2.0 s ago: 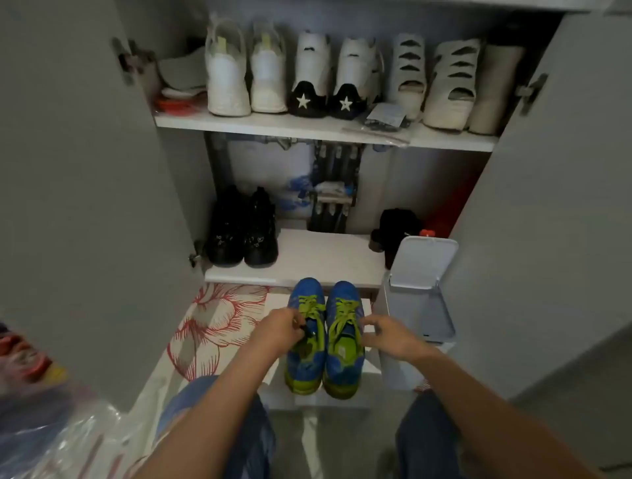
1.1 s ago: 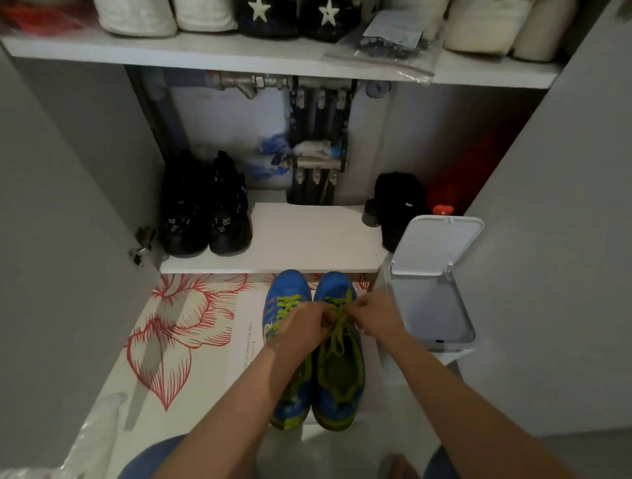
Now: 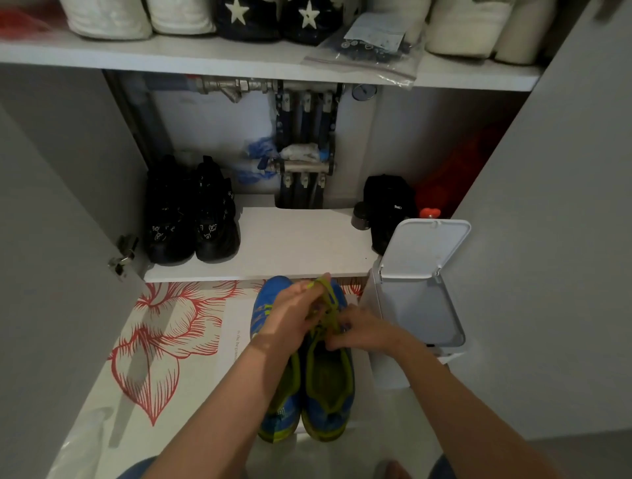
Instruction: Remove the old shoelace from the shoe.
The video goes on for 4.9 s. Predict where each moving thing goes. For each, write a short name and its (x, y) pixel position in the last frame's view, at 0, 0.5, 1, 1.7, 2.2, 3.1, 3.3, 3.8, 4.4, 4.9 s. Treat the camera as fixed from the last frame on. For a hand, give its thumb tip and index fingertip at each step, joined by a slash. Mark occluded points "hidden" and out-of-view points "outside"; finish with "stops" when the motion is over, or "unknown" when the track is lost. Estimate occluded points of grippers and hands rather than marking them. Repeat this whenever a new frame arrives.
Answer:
neon green shoelace: (326, 301) (327, 323) (317, 317) (320, 317) (319, 319) (330, 318) stops
left hand: (327, 282)/(323, 292) (284, 294)/(300, 280) (320, 332)/(310, 316) (316, 332)/(307, 326) (314, 329)/(305, 326) (334, 332)/(332, 325) (303, 306)/(311, 311) (333, 322)/(332, 323) (335, 331)/(322, 327) (301, 307)/(291, 295)
right hand: (326, 345)/(328, 344) (346, 295)/(348, 292) (321, 332)/(321, 322) (321, 338)/(327, 332) (319, 345)/(322, 324) (331, 350)/(340, 350) (340, 352)/(341, 352) (339, 351)/(343, 351) (342, 355)/(346, 353) (338, 318)/(339, 321)

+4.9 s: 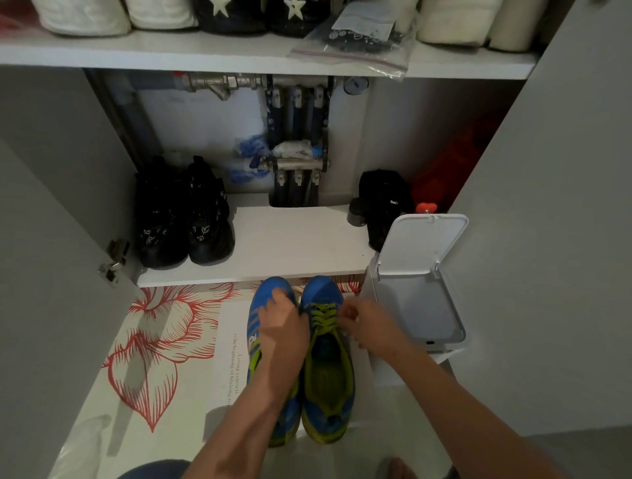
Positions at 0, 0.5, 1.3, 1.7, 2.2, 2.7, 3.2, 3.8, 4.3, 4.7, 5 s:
left hand: (297, 308)/(287, 297) (314, 332)/(300, 328) (310, 328)/(297, 328) (310, 331)/(298, 330) (311, 329)/(299, 329) (321, 319)/(324, 302) (289, 304)/(295, 306) (315, 310)/(318, 308) (323, 308)/(328, 308) (330, 315)/(323, 315) (300, 289)/(310, 296)
right hand: (335, 318)/(337, 321) (330, 314)/(329, 315) (349, 306)/(342, 292) (359, 289)/(356, 289) (325, 319)/(325, 314) (344, 310)/(348, 311) (340, 349)/(344, 348) stops

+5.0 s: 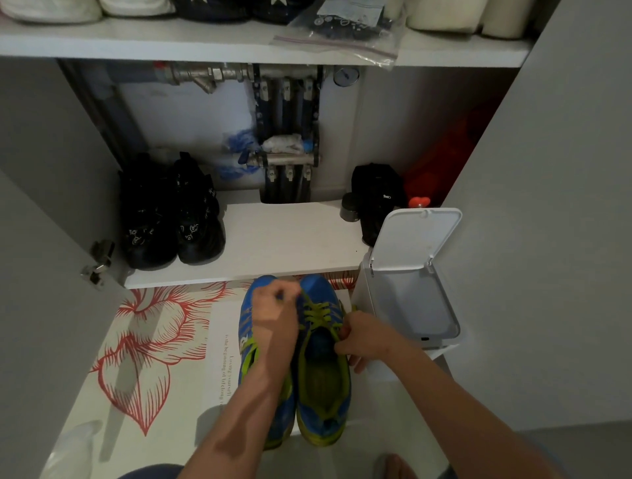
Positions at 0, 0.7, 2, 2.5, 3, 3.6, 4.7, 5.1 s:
neon green shoelace: (315, 312) (315, 313) (323, 312) (315, 313) (329, 311) (327, 314) (326, 315) (316, 310)
left hand: (291, 288)/(301, 295) (289, 295)/(285, 293) (303, 318)/(296, 327) (301, 319)/(296, 331) (299, 320)/(293, 324) (303, 319)/(293, 324) (321, 314)/(323, 304) (282, 287)/(294, 289)
right hand: (333, 348)/(340, 348) (330, 350)/(339, 349) (353, 284)/(350, 284) (327, 302)/(327, 302) (366, 270)/(368, 268) (360, 279)/(355, 280) (335, 337)/(342, 339) (334, 338)/(342, 340)

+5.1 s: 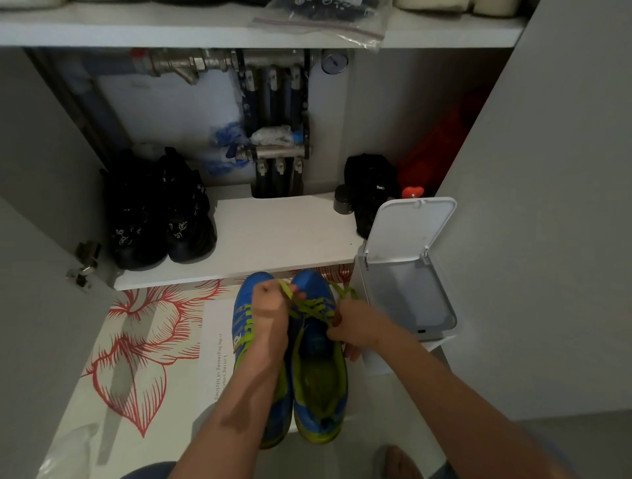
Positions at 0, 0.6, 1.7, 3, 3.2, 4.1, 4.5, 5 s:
neon green shoelace: (309, 306) (306, 303) (311, 305) (304, 307) (304, 306) (324, 302) (306, 308) (326, 305)
left hand: (273, 284)/(286, 286) (271, 281)/(278, 281) (291, 292)/(289, 290) (296, 321)/(289, 316) (296, 322)/(290, 322) stops
right hand: (329, 333)/(337, 336) (328, 333)/(336, 333) (322, 305)/(321, 305) (309, 309)/(308, 298) (311, 307)/(312, 301) (355, 265)/(350, 261) (310, 310)/(312, 299) (360, 270)/(361, 262)

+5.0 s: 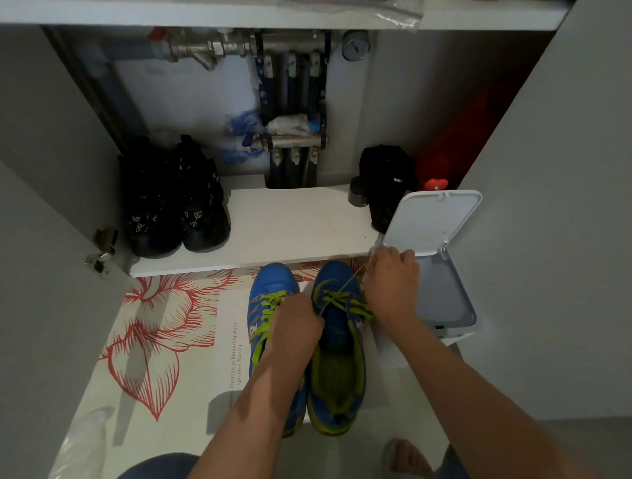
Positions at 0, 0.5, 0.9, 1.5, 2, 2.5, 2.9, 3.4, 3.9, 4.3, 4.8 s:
neon green shoelace: (343, 297) (323, 298) (348, 298) (340, 301) (343, 301) (321, 290) (340, 301) (341, 301) (321, 288) (326, 308) (334, 292)
left hand: (315, 315)/(307, 318) (315, 319)/(304, 320) (316, 315)/(310, 318) (321, 295)/(325, 292) (341, 300)/(333, 298) (290, 265)/(290, 262) (335, 310)/(331, 309) (329, 280)/(322, 278) (286, 261)/(295, 253) (310, 283)/(314, 281) (327, 314)/(311, 293)
right hand: (379, 263)/(379, 255) (331, 298)/(329, 289) (365, 257)/(368, 261) (343, 323)/(348, 322) (345, 323)/(351, 327) (345, 324)/(354, 326) (343, 322)/(351, 325) (344, 324)/(350, 326) (344, 324)/(350, 324) (331, 295)/(323, 290) (358, 281)/(355, 284)

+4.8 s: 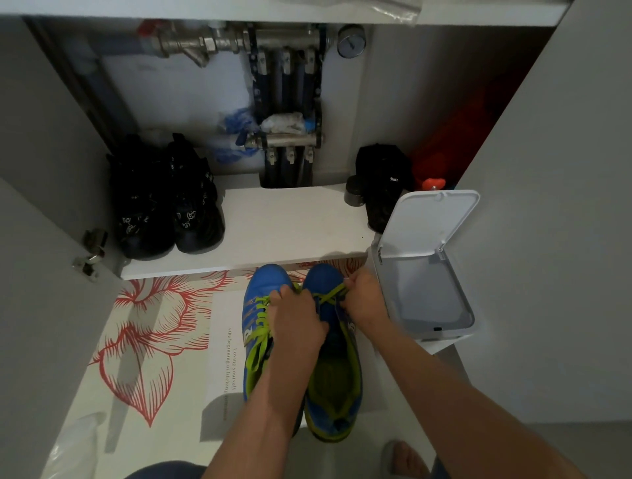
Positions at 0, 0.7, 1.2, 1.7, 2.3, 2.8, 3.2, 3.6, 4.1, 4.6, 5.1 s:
neon green shoelace: (330, 294) (333, 292) (332, 294) (324, 293) (322, 297) (322, 299) (344, 291) (334, 283) (339, 299) (336, 300) (321, 295)
left hand: (323, 316)/(307, 296) (311, 326)/(290, 285) (308, 316)/(299, 303) (304, 317)/(301, 320) (304, 316)/(298, 312) (305, 317)/(298, 311) (302, 315)/(301, 317) (322, 297)/(332, 280) (325, 301)/(325, 289) (338, 291)/(328, 287) (291, 274)/(304, 277)
right hand: (355, 282)/(351, 286) (358, 266)/(358, 257) (349, 267)/(345, 270) (346, 273)/(341, 269) (330, 281)/(329, 277) (320, 305)/(321, 290) (373, 236)/(373, 242) (337, 293)/(347, 303) (343, 327)/(352, 325) (344, 325)/(353, 325) (347, 325)/(357, 323)

